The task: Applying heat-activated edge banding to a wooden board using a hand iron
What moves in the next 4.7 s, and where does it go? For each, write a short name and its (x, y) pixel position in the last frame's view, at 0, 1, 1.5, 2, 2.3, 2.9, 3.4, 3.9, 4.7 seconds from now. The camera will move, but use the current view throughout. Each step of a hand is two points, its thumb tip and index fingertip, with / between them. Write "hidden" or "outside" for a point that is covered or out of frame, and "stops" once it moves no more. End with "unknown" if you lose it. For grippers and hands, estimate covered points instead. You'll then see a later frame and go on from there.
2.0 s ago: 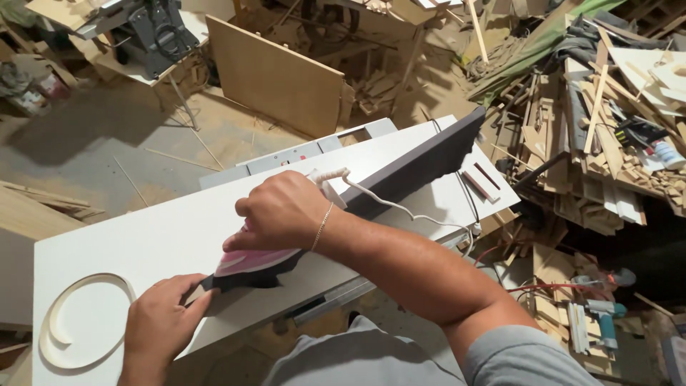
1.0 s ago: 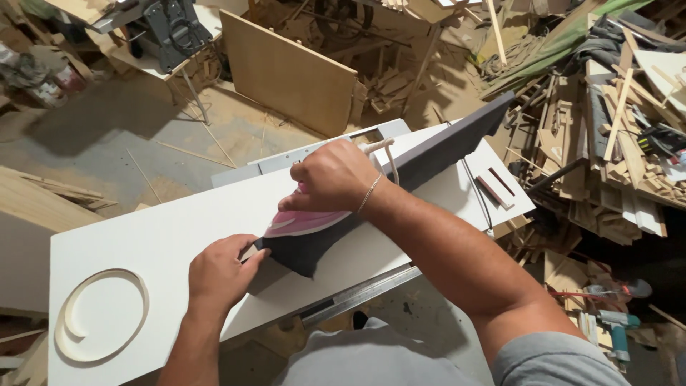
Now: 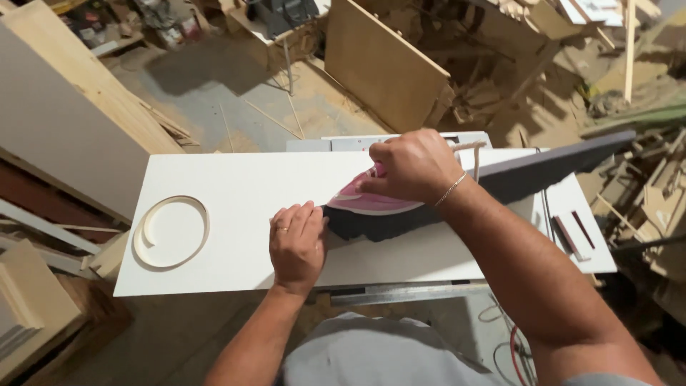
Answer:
pink and white clothes iron: (382, 191) (464, 177) (451, 178) (394, 189) (394, 190) (392, 193) (392, 193) (408, 193) (529, 164)
wooden board draped in dark cloth: (472, 191) (481, 204) (474, 204) (485, 189) (486, 191) (484, 190) (485, 190) (494, 185) (460, 204)
right hand: (359, 186)/(389, 167) (443, 173)/(470, 158) (432, 169)/(458, 157) (369, 179)/(395, 165) (368, 182)/(394, 166) (370, 184)/(396, 168) (370, 186)/(398, 169) (387, 184)/(412, 169) (515, 151)/(537, 142)

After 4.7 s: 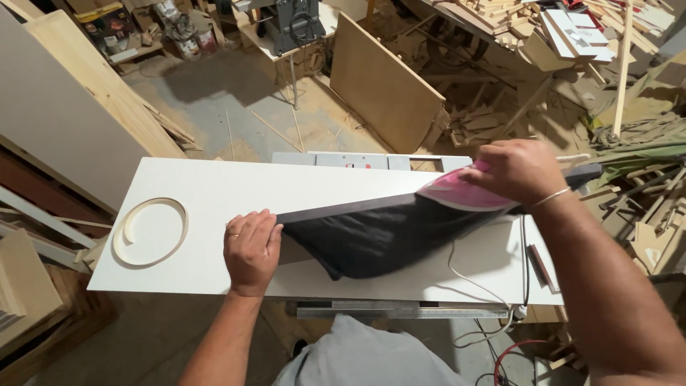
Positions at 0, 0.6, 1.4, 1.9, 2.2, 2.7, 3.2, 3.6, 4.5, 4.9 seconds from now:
pink and white clothes iron: (477, 189) (466, 188) (331, 209) (367, 204) (429, 195) (511, 179) (470, 186) (385, 200) (358, 204) (432, 193)
wooden board draped in dark cloth: (407, 223) (405, 224) (424, 214) (407, 234) (410, 227) (408, 222) (407, 224) (407, 229) (397, 233) (408, 224)
right hand: (464, 175)/(486, 167) (453, 176)/(475, 167) (309, 196)/(336, 186) (351, 194)/(374, 187) (411, 185)/(433, 176) (496, 169)/(517, 170) (458, 176)/(476, 166) (366, 187)/(389, 178) (338, 193)/(360, 186) (414, 181)/(434, 173)

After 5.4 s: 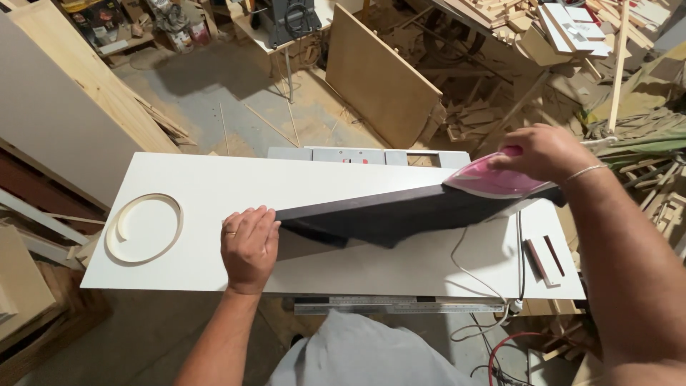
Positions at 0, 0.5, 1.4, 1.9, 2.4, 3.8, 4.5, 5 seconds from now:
pink and white clothes iron: (504, 176) (469, 181) (329, 206) (378, 200) (462, 184) (399, 193) (438, 189) (477, 181)
wooden board draped in dark cloth: (405, 212) (407, 219) (427, 213) (408, 224) (408, 218) (418, 224) (403, 217) (392, 214)
left hand: (275, 219)/(273, 211) (279, 221)/(272, 212) (278, 223)/(259, 202) (279, 222)/(271, 212) stops
right hand: (488, 165)/(502, 159) (458, 173)/(471, 161) (302, 195)/(329, 183) (360, 189)/(382, 180) (449, 172)/(465, 166) (375, 182)/(398, 172) (421, 181)/(442, 169) (461, 172)/(485, 170)

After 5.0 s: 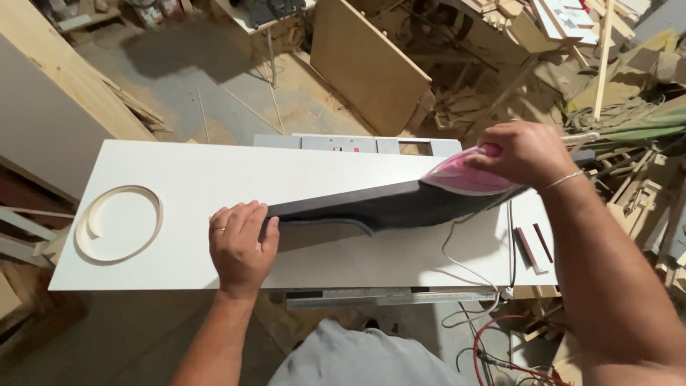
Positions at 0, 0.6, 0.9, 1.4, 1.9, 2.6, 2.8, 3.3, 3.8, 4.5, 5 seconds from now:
pink and white clothes iron: (480, 172) (453, 175) (476, 178) (565, 160) (516, 164) (547, 158) (582, 150) stops
wooden board draped in dark cloth: (397, 207) (412, 204) (410, 207) (416, 199) stops
left hand: (270, 216)/(266, 209) (359, 194)/(334, 163) (363, 206)/(335, 185) (359, 206)/(334, 189) (353, 207)/(334, 201) (353, 207)/(332, 204) stops
right hand: (465, 162)/(489, 160) (435, 161)/(457, 153) (459, 164)/(482, 157) (554, 148)/(572, 143) (499, 139)/(521, 143) (533, 132)/(550, 136) (577, 123)/(594, 130) (586, 120)/(604, 128) stops

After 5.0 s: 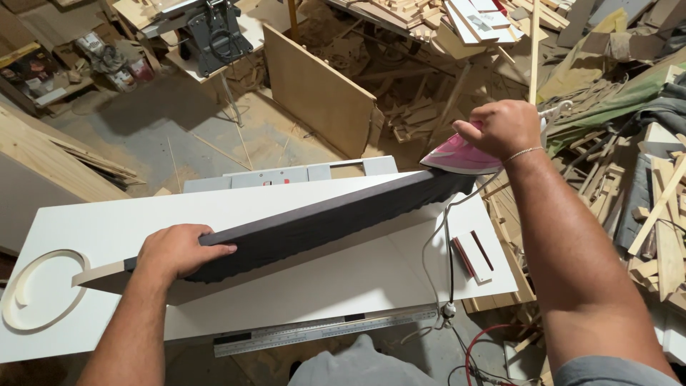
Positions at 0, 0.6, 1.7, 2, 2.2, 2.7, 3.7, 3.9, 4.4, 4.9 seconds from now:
pink and white clothes iron: (469, 153) (471, 153) (471, 153) (471, 154) (471, 153) (470, 154) (470, 154) (465, 156) (421, 167) (348, 188)
right hand: (458, 125)/(482, 130) (459, 125)/(483, 131) (458, 124)/(482, 130) (458, 124)/(483, 130) (458, 124)/(483, 131) (459, 124)/(484, 131) (459, 125)/(484, 131) (453, 128)/(477, 132) (400, 140)/(425, 143) (319, 162)/(348, 165)

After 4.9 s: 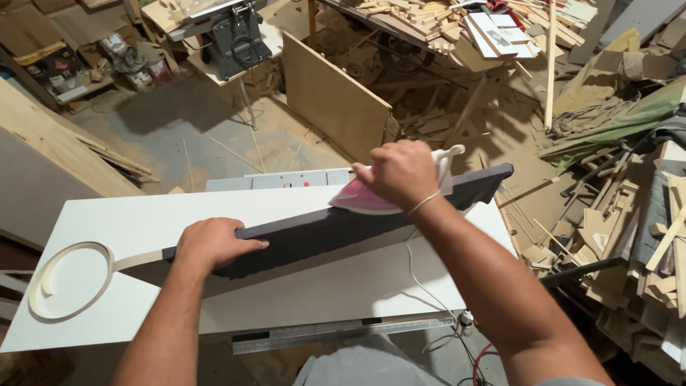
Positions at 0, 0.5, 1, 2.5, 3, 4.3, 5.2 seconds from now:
pink and white clothes iron: (379, 193) (351, 206) (463, 172) (367, 199) (496, 163) (317, 208) (300, 211)
wooden board draped in dark cloth: (327, 229) (318, 238) (325, 227) (316, 232) (321, 226) (314, 237) (306, 241)
left hand: (260, 244)/(241, 245) (260, 246)/(241, 246) (258, 245)/(238, 246) (257, 246)/(238, 245) (257, 242)/(238, 247) (256, 245)/(239, 234) (185, 254)/(180, 243)
right hand: (353, 167)/(380, 171) (322, 184)/(345, 182) (448, 149)/(471, 153) (342, 177)/(366, 177) (483, 135)/(508, 144) (290, 184)/(316, 185) (273, 185)/(301, 189)

